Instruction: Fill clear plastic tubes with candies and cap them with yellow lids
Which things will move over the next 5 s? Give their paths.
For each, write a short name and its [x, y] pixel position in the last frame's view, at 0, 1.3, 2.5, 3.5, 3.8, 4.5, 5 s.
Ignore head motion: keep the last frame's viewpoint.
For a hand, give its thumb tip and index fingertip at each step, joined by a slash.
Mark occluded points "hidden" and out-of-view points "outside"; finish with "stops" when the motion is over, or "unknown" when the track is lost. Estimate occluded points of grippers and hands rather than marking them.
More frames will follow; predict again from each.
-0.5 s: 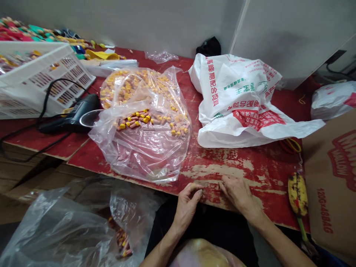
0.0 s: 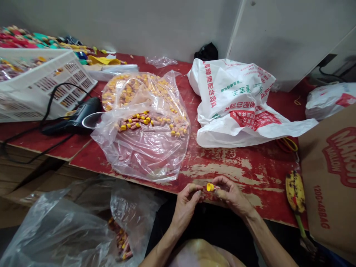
clear candy tube with yellow lid: [214, 188] [222, 183] hidden [213, 188] [213, 184] [210, 188] [191, 192]
left hand: [202, 191]/[204, 189] [200, 188]/[201, 184] [201, 190]/[201, 186] [201, 191]/[202, 188] [201, 192]/[202, 189] [200, 196]/[202, 192] [188, 196]/[188, 185]
right hand: [215, 192]/[214, 185] [220, 180]/[222, 184] [218, 182]/[220, 187] [215, 187]/[214, 181] [213, 186]/[212, 188] [210, 190]/[212, 189] [193, 194]/[192, 189]

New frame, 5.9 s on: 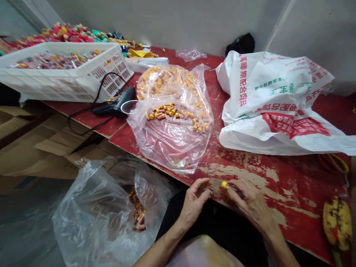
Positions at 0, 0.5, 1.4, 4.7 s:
clear candy tube with yellow lid: [230, 187] [235, 188] [131, 200] [215, 184]
left hand: [212, 191]/[211, 180] [211, 187]/[210, 180] [131, 202]/[130, 199] [213, 188]/[212, 183]
right hand: [229, 188]/[225, 187] [235, 181]/[237, 186] [230, 185]/[228, 186] [216, 188]/[214, 180]

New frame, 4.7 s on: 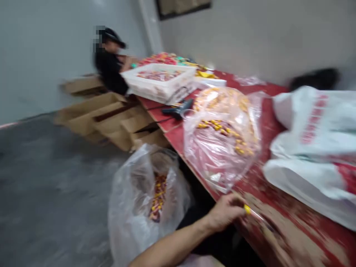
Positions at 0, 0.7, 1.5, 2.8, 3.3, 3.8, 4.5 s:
clear candy tube with yellow lid: [255, 215] [265, 223] [262, 221] [260, 211] [259, 211] [261, 214] [262, 215]
left hand: [253, 217]/[251, 212] [259, 219]/[256, 211] [254, 216]/[252, 210] [252, 208]/[248, 200] [252, 209]/[248, 201] [253, 212]/[249, 202] [254, 213]/[249, 202]
right hand: [255, 219]/[254, 209] [268, 231]/[263, 225] [269, 230]/[264, 226] outside/[266, 258] outside outside outside

